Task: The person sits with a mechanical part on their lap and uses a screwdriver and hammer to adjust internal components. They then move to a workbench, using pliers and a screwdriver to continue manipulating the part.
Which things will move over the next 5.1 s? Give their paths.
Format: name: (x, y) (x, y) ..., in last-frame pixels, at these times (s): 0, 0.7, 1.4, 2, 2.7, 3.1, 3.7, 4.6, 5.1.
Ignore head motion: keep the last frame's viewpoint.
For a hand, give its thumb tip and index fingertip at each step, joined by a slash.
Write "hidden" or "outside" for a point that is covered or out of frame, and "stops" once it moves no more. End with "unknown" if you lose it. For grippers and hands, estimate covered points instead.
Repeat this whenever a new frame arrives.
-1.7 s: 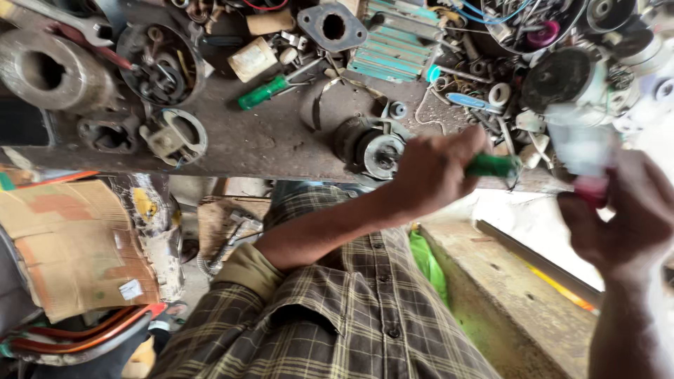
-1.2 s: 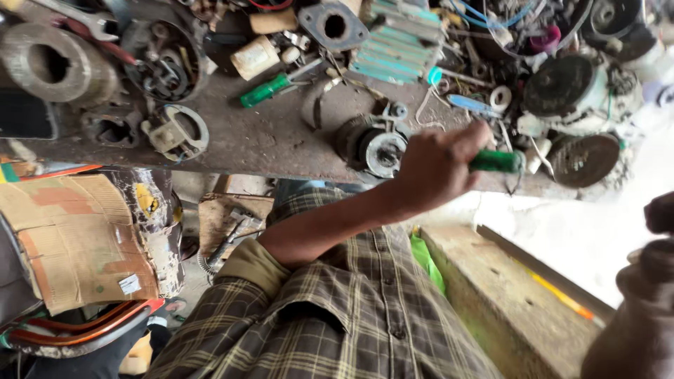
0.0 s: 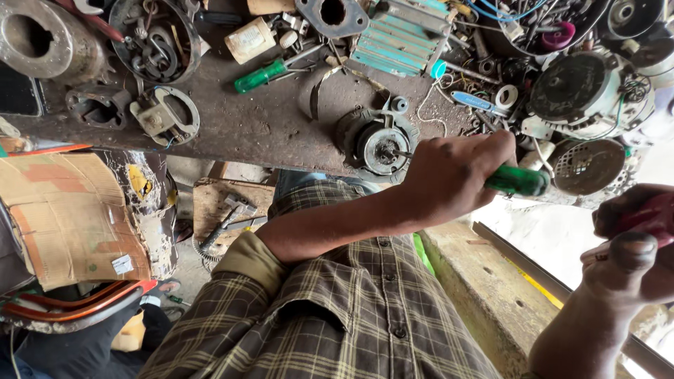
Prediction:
green-handled screwdriver: (495, 178) (466, 150) (384, 95) (389, 113) (390, 118) (401, 111) (406, 118) (394, 112) (354, 111)
red-handled pliers: (648, 223) (594, 177) (507, 99) (659, 95) (477, 104) (574, 71) (532, 92) (476, 88) (648, 121)
left hand: (502, 160)/(498, 159) (491, 140)/(472, 142) (420, 95)/(403, 117) (423, 104)/(403, 130) (428, 108)/(409, 136) (432, 110)/(402, 133) (438, 115)/(407, 137) (428, 109)/(409, 135) (391, 107)/(370, 125)
right hand: (632, 252)/(626, 219) (560, 204)/(619, 146) (493, 146)/(548, 49) (504, 164)/(519, 61) (514, 166)/(512, 88) (558, 127)/(588, 47) (556, 128)/(573, 59) (503, 149)/(510, 92) (611, 197)/(618, 124)

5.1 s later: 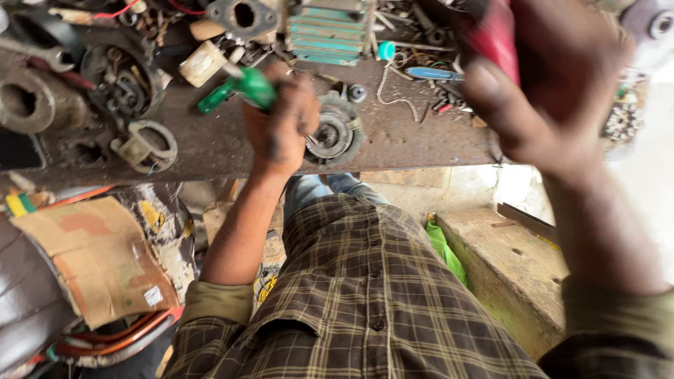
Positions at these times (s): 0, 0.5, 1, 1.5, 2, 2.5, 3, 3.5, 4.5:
green-handled screwdriver: (263, 97) (299, 115) (291, 163) (282, 163) (409, 208) (400, 190) (403, 174) (416, 167) (395, 183)
red-handled pliers: (490, 29) (481, 157) (471, 151) (472, 154) (456, 170) (450, 170) (478, 199) (484, 181) (474, 207)
left hand: (295, 85)/(288, 109) (316, 111)/(314, 88) (309, 152)/(298, 136) (308, 146)/(295, 153) (437, 190)/(412, 183) (419, 174)/(404, 166) (423, 161)/(399, 158) (428, 160)/(424, 139) (420, 179)/(409, 163)
right hand: (478, 114)/(477, 43) (473, 176)/(467, 164) (463, 164)/(461, 148) (463, 168)/(465, 150) (450, 181)/(455, 167) (443, 182)/(438, 175) (442, 211)/(465, 180) (440, 182)/(468, 164) (438, 216)/(464, 197)

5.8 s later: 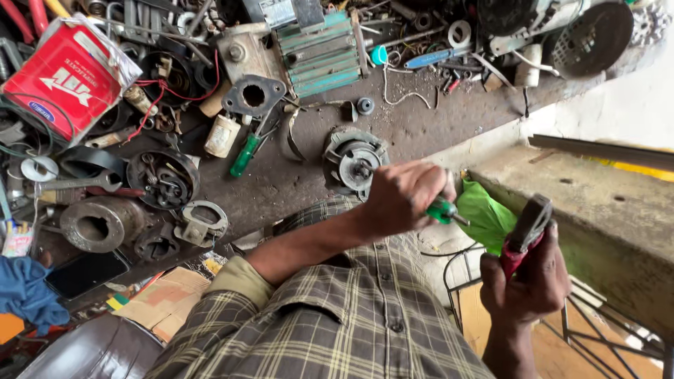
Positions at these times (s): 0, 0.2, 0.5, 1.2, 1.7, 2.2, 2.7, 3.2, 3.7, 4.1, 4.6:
green-handled screwdriver: (434, 206) (437, 206) (439, 201) (443, 199) (441, 190) (444, 192) (442, 191) (446, 187) (446, 186) (448, 181) (447, 179)
red-handled pliers: (518, 244) (517, 240) (493, 236) (567, 239) (553, 265) (536, 236) (567, 240) (543, 251) (546, 216) (487, 204) (567, 222)
left hand: (450, 191)/(440, 193) (454, 195)/(442, 190) (453, 196)/(440, 184) (462, 181)/(443, 179) (457, 179)/(433, 178) (455, 169)/(439, 175) (450, 171)/(438, 174) (440, 168)/(433, 171) (454, 166)/(439, 171) (448, 162)/(439, 167) (446, 162)/(438, 165)
right hand: (492, 250)/(553, 223) (490, 249)/(544, 221) (478, 249)/(524, 219) (540, 253)/(575, 216) (498, 242)/(521, 220) (532, 252)/(561, 227) (551, 248)/(579, 210) (515, 235)/(536, 202) (524, 228)/(565, 188) (511, 228)/(530, 193) (602, 255)/(592, 212)

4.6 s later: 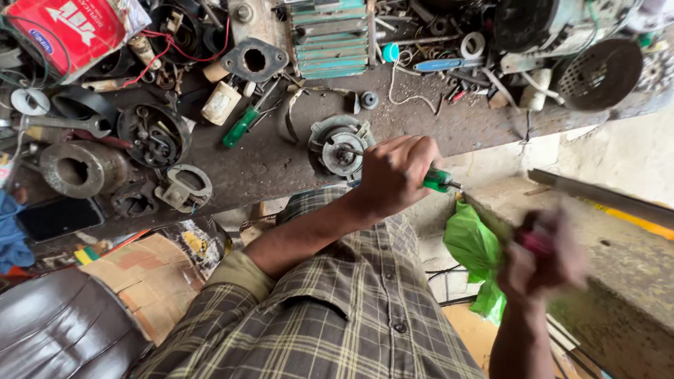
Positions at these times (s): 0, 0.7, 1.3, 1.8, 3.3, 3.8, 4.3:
green-handled screwdriver: (430, 177) (432, 178) (434, 173) (425, 171) (431, 190) (431, 172) (430, 165)
red-handled pliers: (539, 237) (526, 219) (527, 203) (556, 219) (495, 203) (475, 199) (549, 203)
left hand: (432, 161)/(423, 161) (436, 160)/(422, 159) (437, 153)/(427, 154) (427, 149)/(420, 146) (446, 176)/(431, 168) (436, 152)/(423, 158) (441, 148)/(427, 151)
right hand: (567, 273)/(565, 231) (510, 234)/(552, 188) (500, 216)/(513, 197) (513, 209)/(531, 186) (472, 217)/(512, 179) (479, 216)/(513, 180) (514, 209)/(560, 162)

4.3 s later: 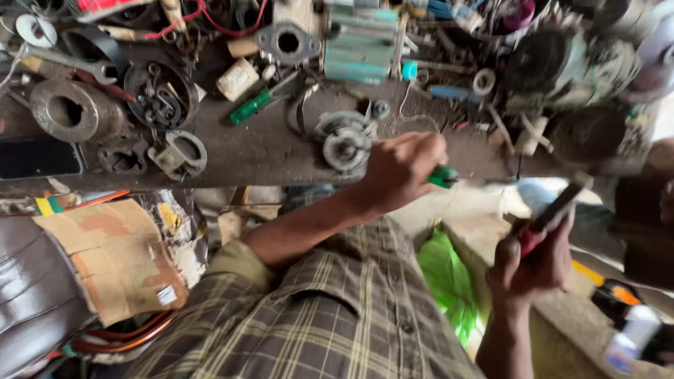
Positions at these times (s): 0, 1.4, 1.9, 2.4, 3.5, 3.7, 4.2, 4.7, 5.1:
green-handled screwdriver: (435, 174) (442, 169) (434, 160) (450, 164) (447, 142) (449, 142) (448, 126) (403, 76) (417, 106)
red-handled pliers: (539, 227) (486, 185) (545, 228) (536, 199) (526, 178) (522, 170) (517, 152) (485, 168) (531, 148)
left hand: (448, 160)/(435, 160) (444, 162)/(435, 147) (436, 137)/(431, 140) (449, 137)/(444, 146) (455, 139)/(444, 110) (455, 141)/(443, 121) (455, 130)/(442, 112) (409, 99)/(415, 87) (409, 132)/(420, 123)
right hand: (508, 227)/(554, 192) (466, 203)/(507, 161) (516, 206)/(519, 195) (532, 216)/(551, 187) (501, 194)/(547, 147) (498, 190)/(544, 138) (497, 173)/(534, 121) (463, 184)/(507, 147) (501, 171)/(565, 121)

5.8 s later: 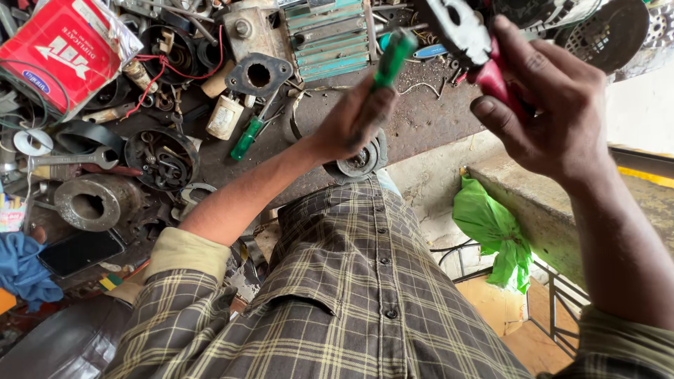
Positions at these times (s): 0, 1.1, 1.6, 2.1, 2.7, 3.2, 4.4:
green-handled screwdriver: (385, 72) (396, 77) (387, 70) (396, 84) (373, 78) (373, 86) (462, 207)
red-handled pliers: (484, 65) (472, 98) (472, 108) (475, 101) (453, 72) (445, 68) (467, 187)
left hand: (385, 107)/(389, 110) (388, 104)/(395, 110) (384, 98)/(397, 103) (389, 110)/(398, 117) (373, 107)/(383, 110) (372, 114)/(381, 115) (468, 217)/(470, 195)
right hand: (475, 107)/(505, 27) (459, 133)/(495, 66) (456, 141)/(492, 81) (463, 135)/(499, 73) (441, 115)/(469, 41) (459, 106)/(471, 31) (447, 208)/(466, 177)

